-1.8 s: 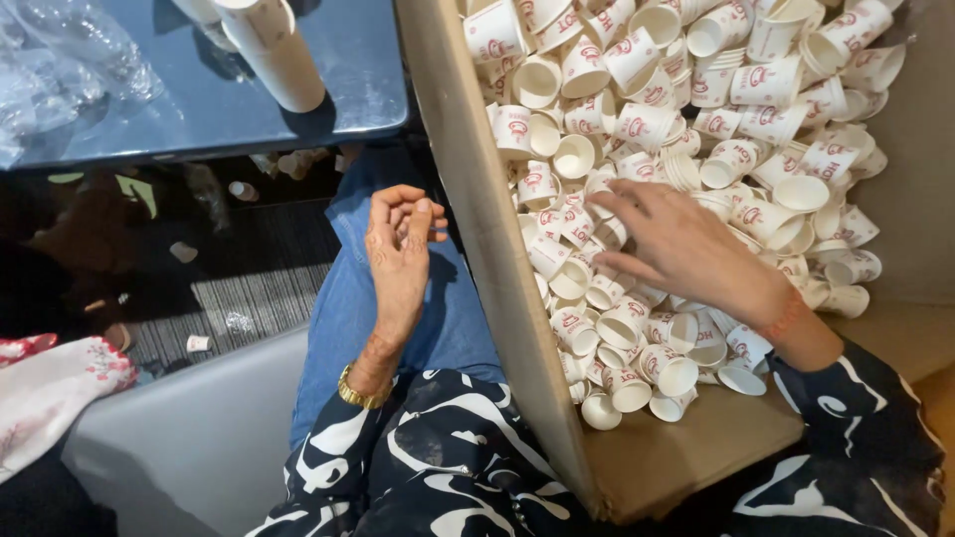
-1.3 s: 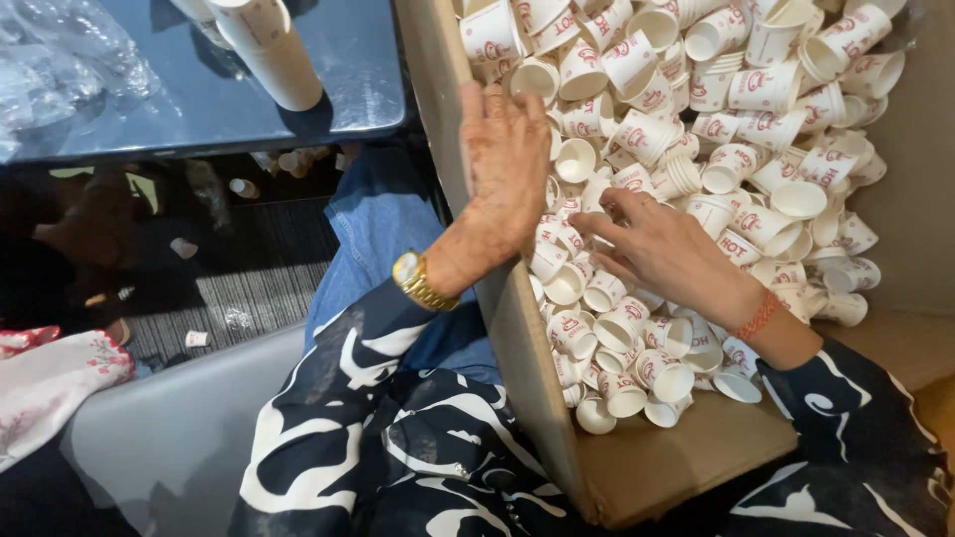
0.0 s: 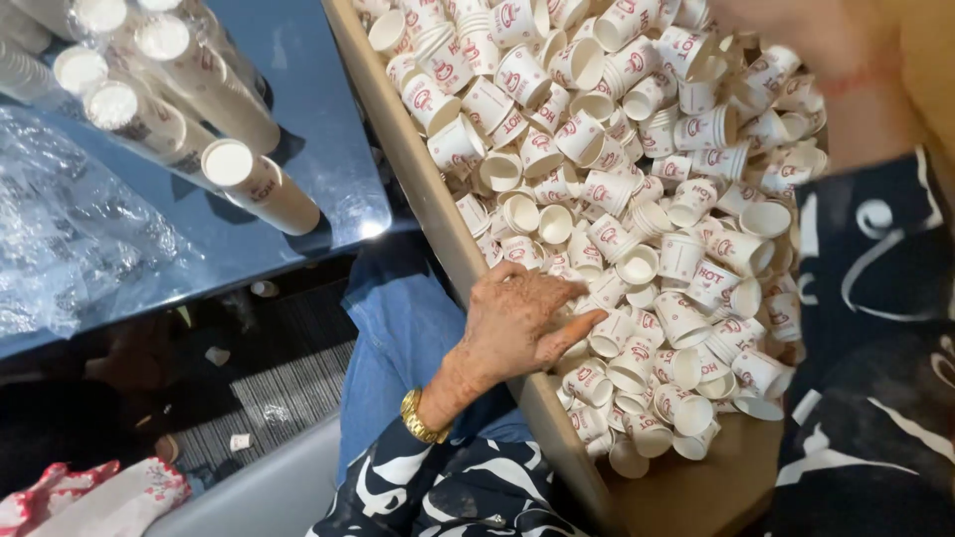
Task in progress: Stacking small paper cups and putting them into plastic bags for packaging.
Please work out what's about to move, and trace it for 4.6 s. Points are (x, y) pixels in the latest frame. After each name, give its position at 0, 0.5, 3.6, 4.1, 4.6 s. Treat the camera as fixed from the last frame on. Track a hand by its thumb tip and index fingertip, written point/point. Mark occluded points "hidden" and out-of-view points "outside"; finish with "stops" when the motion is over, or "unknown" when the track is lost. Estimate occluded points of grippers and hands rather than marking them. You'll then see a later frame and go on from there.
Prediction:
clear printed plastic bag: hidden hidden (850, 330) (629, 335) (663, 336)
left hand: (592, 315)/(580, 280) (583, 313)/(562, 285) (643, 350)/(579, 262) (608, 331)/(609, 311) (629, 345)/(606, 348)

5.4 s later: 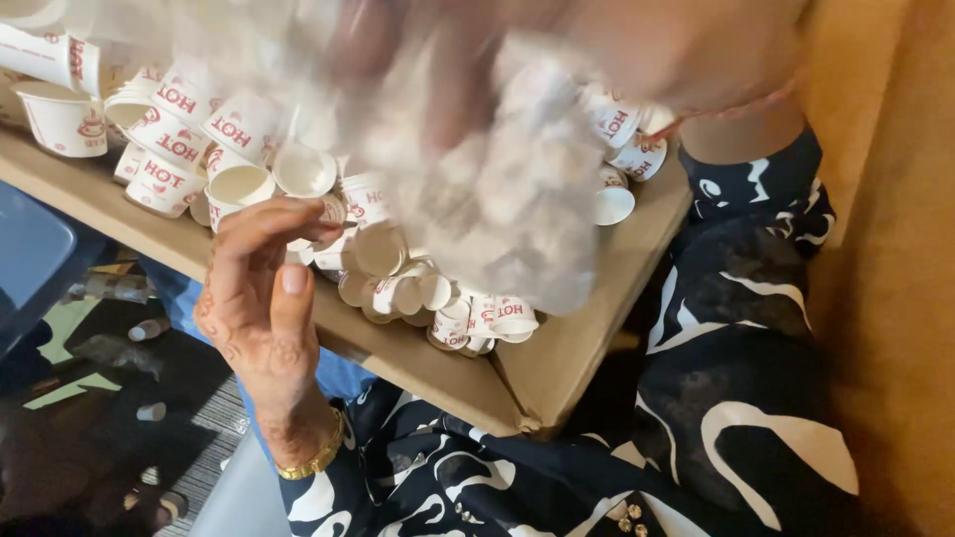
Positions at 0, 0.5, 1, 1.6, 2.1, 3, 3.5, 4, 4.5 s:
tall stack of paper cups: (260, 67) (260, 67) (260, 67) (260, 67) (260, 67) (260, 67) outside outside outside
clear printed plastic bag: (485, 172) (445, 211) (422, 248) (404, 222) (171, 396) outside outside outside outside
left hand: (295, 269)/(290, 226) (284, 240)/(244, 195) (381, 287)/(275, 221) (322, 221)/(306, 207) (134, 342)/(61, 291) outside outside outside outside
right hand: (440, 111)/(335, 95) (334, 98)/(279, 85) (329, 191)/(271, 133) (346, 230)/(265, 213) (78, 257)/(89, 255) outside outside outside outside

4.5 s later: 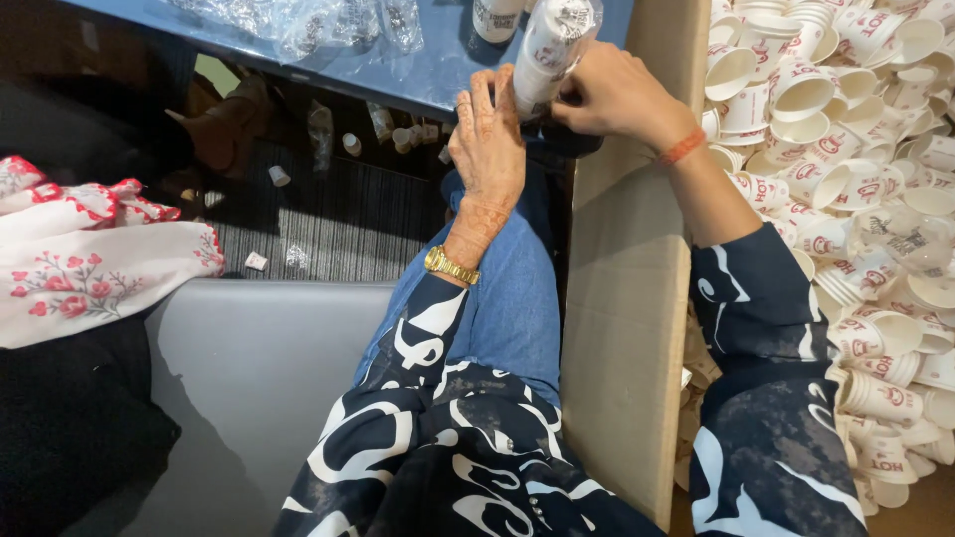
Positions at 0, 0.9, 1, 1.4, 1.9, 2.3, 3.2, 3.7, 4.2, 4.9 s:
tall stack of paper cups: (548, 60) (546, 63) (543, 69) (441, 108) (534, 84) (565, 62) (438, 119) (480, 116) stops
clear printed plastic bag: (555, 42) (554, 50) (551, 57) (433, 97) (533, 88) (577, 80) (447, 118) (484, 115) (487, 126) (478, 114)
left hand: (501, 114)/(503, 66) (557, 105)/(518, 43) (552, 112)/(510, 57) (441, 119)/(430, 90) (523, 162)/(489, 105) (527, 185)/(540, 157) (431, 158)/(423, 134) (475, 177)/(475, 140) (467, 170)/(482, 136) (494, 183)/(493, 139)
right hand: (554, 109)/(553, 79) (538, 120)/(534, 85) (529, 134)/(529, 95) (487, 205)/(482, 119) (517, 114)/(576, 34) (545, 113)/(611, 36) (452, 213)/(444, 121) (491, 171)/(504, 130) (485, 184)/(494, 142) (495, 160)/(516, 147)

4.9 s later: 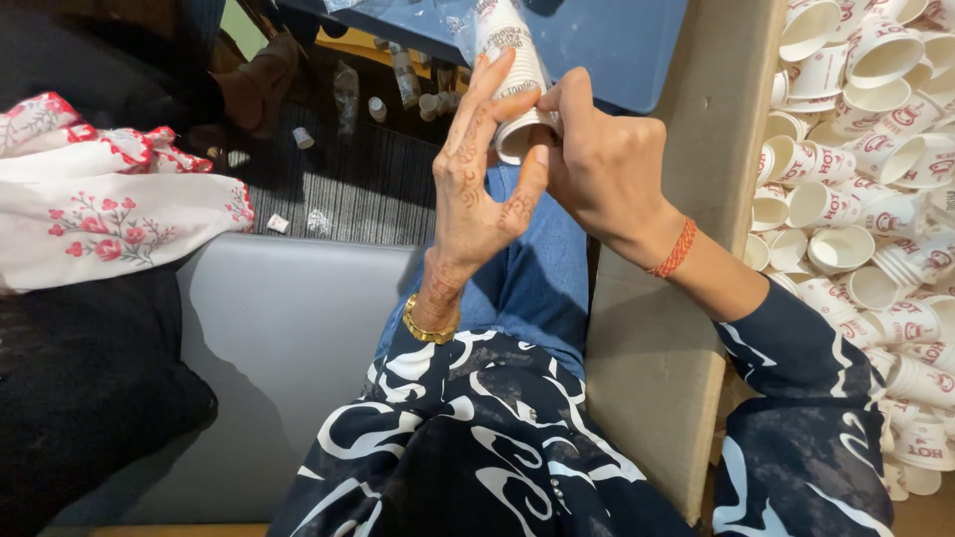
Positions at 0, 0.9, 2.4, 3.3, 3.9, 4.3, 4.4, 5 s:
tall stack of paper cups: (512, 78) (481, 64) outside outside stops
clear printed plastic bag: (509, 67) (476, 49) outside outside stops
small white paper cup: hidden hidden hidden hidden hidden outside outside (846, 202)
left hand: (531, 147)/(531, 98) (488, 137)/(445, 73) outside outside outside outside outside outside
right hand: (533, 121)/(556, 105) (505, 156)/(506, 134) outside outside outside outside (737, 32)/outside (807, 233)/(846, 163)

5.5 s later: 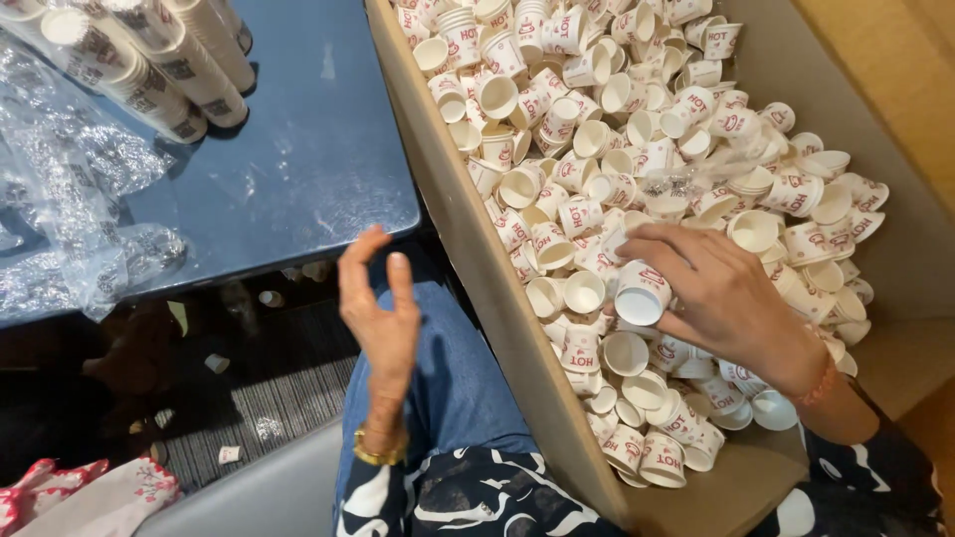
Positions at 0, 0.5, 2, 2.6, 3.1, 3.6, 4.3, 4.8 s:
small white paper cup: (643, 292) (581, 288) (315, 175) (315, 175) hidden hidden hidden hidden
small white paper cup: hidden hidden (486, 148) (522, 159) (309, 164) (317, 189) stops
small white paper cup: hidden hidden hidden hidden hidden hidden (679, 394) (630, 393)
left hand: (398, 257)/(384, 240) (590, 326)/(569, 273) (531, 211)/(522, 166) (544, 207)/(547, 164) (336, 149)/(296, 131) (370, 183)/(310, 141) (582, 271)/(599, 264) (558, 259)/(603, 255)
right hand: (639, 316)/(627, 254) (612, 323)/(599, 252) (601, 354)/(614, 307) (601, 354)/(620, 310) (605, 358)/(618, 311) (599, 364)/(614, 314) (624, 387)/(655, 334) (589, 413)/(601, 352)

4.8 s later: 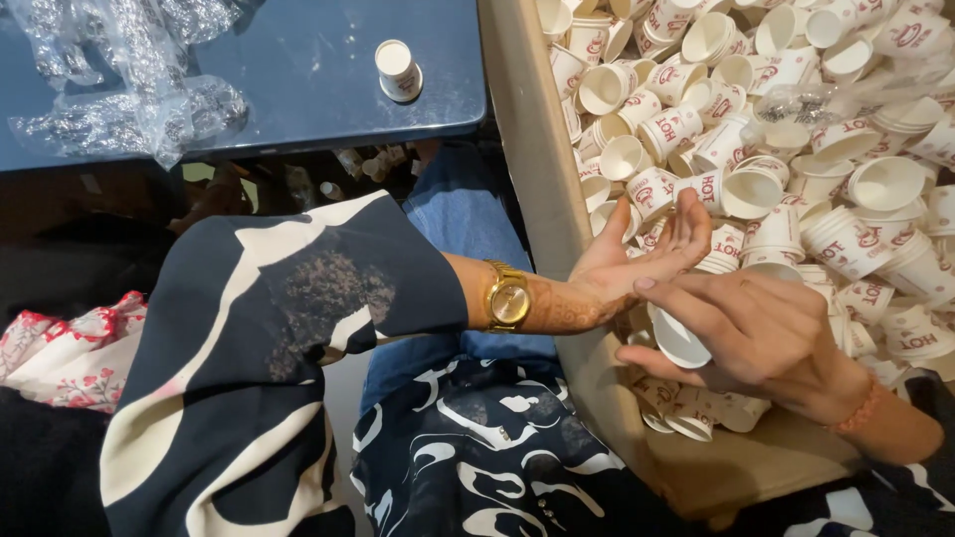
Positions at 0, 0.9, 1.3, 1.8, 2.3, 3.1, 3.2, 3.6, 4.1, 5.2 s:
small white paper cup: (682, 334) (680, 318) (679, 318) (677, 320) (676, 323) (673, 321) (673, 322) (673, 319) (670, 320) (656, 271)
left hand: (621, 199)/(673, 202) (624, 195)/(685, 195) (625, 194)/(686, 194) (623, 195)/(687, 195) (621, 196)/(686, 195) (621, 195)/(686, 195) (621, 195)/(686, 194) (621, 193)/(685, 192) (619, 194)/(683, 192) (633, 296)/(641, 230)
right hand: (631, 349)/(661, 286) (635, 318)/(668, 266) (637, 318)/(663, 268) (635, 319)/(655, 269) (636, 320)/(651, 271) (633, 321)/(649, 271) (633, 320)/(648, 270) (633, 317)/(648, 267) (633, 318)/(647, 269) (712, 322)/(753, 188)

